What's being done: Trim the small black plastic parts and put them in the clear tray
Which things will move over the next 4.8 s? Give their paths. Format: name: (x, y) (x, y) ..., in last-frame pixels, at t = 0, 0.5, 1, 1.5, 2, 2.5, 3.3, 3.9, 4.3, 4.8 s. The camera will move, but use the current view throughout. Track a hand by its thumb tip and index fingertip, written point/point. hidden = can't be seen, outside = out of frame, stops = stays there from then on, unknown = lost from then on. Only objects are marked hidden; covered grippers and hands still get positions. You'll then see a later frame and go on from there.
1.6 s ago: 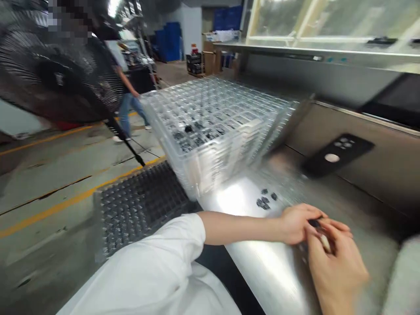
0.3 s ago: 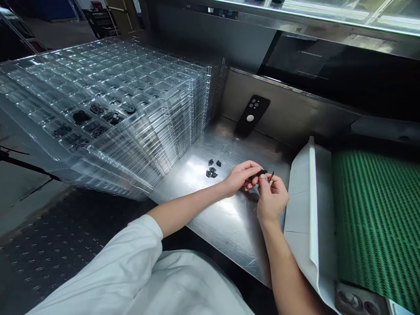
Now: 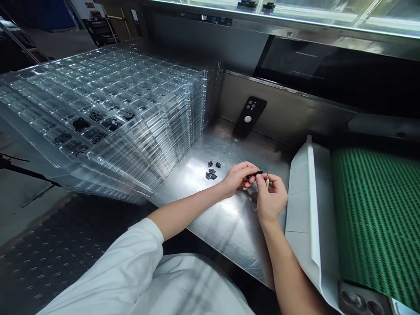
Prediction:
small trimming knife: (268, 181) (272, 182) (276, 180) (277, 183) (279, 181) (275, 180) (273, 178) (273, 176) (272, 177) (267, 177)
left hand: (259, 169)/(256, 172) (263, 170)/(261, 170) (264, 173)/(266, 170) (270, 173)/(270, 175) (267, 171)/(264, 173) (266, 175)/(266, 173) (269, 173)/(266, 172) (268, 173)/(265, 172) (269, 173)/(263, 170) (269, 170)/(265, 166)
right hand: (258, 174)/(261, 177) (262, 175)/(263, 176) (267, 176)/(263, 179) (270, 176)/(264, 183) (271, 175)/(266, 179) (266, 176)/(263, 179) (265, 176)/(263, 177) (265, 174)/(263, 177) (266, 174)/(261, 177) (271, 176)/(259, 182)

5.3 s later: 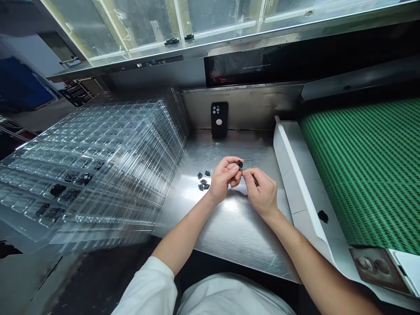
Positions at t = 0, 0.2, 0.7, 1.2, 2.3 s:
small black plastic part: (240, 164) (239, 163) (241, 164) (244, 167) (246, 170)
small trimming knife: (243, 172) (243, 172) (243, 172) (255, 174) (264, 174)
left hand: (242, 166)/(241, 162) (241, 166)/(241, 162) (242, 166)/(242, 162) (244, 168)/(246, 165) (247, 170)/(248, 168)
right hand: (245, 171)/(242, 177) (246, 172)/(243, 178) (246, 171)/(243, 177) (246, 171)/(247, 175) (255, 169)/(254, 176)

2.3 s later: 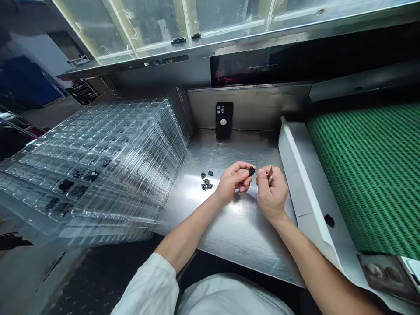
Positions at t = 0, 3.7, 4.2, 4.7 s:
small trimming knife: (269, 175) hidden hidden (251, 181)
left hand: (252, 171)/(253, 169) (95, 149)/(95, 154) (77, 163)/(83, 162) (73, 162)/(90, 163)

